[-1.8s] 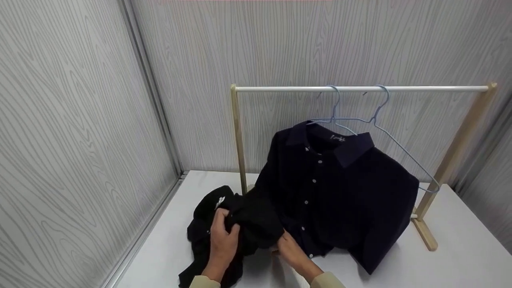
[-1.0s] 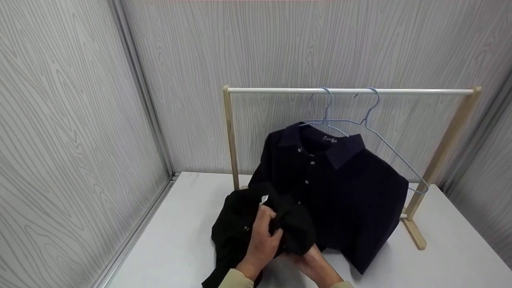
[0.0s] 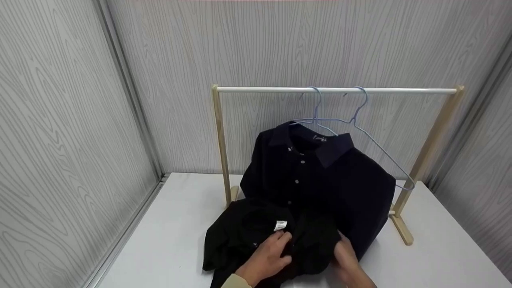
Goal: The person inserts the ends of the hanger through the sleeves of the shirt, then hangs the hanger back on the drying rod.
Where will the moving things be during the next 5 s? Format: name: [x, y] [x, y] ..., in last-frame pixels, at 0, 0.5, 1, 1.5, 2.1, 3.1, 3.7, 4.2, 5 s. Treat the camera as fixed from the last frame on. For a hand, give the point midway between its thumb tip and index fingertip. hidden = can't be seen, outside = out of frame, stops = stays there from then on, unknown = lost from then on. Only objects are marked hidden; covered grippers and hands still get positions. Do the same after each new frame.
black shirt: [268, 240] [270, 243] [272, 245] [273, 246] [277, 248] [276, 248] [276, 247] [286, 245] [288, 248]
left hand: [288, 245] [284, 234] [258, 210] [244, 214] [242, 213] [236, 194] [236, 195] [242, 209] [247, 217]

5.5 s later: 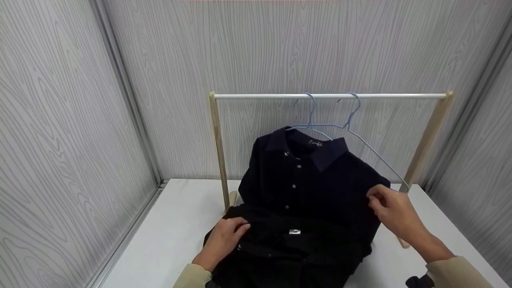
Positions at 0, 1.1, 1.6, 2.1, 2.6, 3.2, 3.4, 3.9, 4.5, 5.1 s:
light blue wire hanger: [346, 133] [345, 133] [348, 132] [356, 128] [363, 128] [384, 128] [395, 127] [415, 128] [389, 149] [368, 172]
right hand: [365, 194] [374, 157] [377, 162] [387, 162] [396, 162] [422, 164] [433, 165] [451, 164] [430, 176] [412, 188]

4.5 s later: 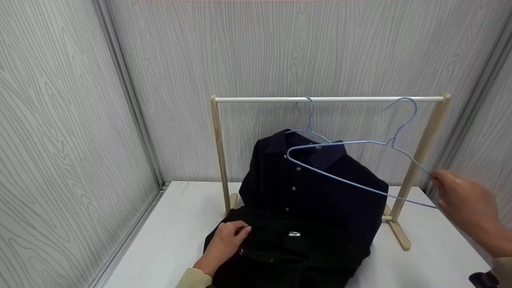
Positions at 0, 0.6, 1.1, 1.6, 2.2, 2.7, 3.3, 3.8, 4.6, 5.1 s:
light blue wire hanger: [387, 151] [366, 174] [348, 197] [342, 208] [325, 218] [302, 223] [296, 225] [293, 226] [276, 215] [275, 215]
left hand: [248, 225] [252, 216] [254, 208] [253, 200] [269, 206] [290, 218] [285, 212] [280, 214] [264, 203] [262, 203]
right hand: [428, 177] [410, 190] [397, 203] [396, 215] [372, 230] [347, 238] [342, 239] [340, 238] [343, 248] [332, 252]

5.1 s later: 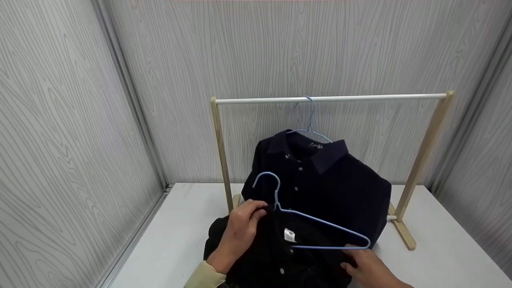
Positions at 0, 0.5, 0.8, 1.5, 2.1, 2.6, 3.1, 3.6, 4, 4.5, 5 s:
black shirt: [279, 253] [279, 251] [282, 252] [288, 252] [287, 255] [287, 256] [289, 249] [291, 244] [293, 241] [292, 243] [294, 233]
light blue wire hanger: [277, 216] [271, 217] [271, 217] [291, 224] [306, 229] [308, 225] [316, 212] [332, 196] [324, 192] [325, 190] [311, 172]
left hand: [264, 204] [259, 206] [258, 207] [279, 216] [293, 221] [297, 217] [286, 206] [270, 196] [265, 193] [263, 192] [251, 182]
right hand: [335, 252] [351, 239] [356, 232] [344, 211] [316, 223] [311, 215] [321, 204] [339, 186] [347, 173] [330, 181] [338, 167]

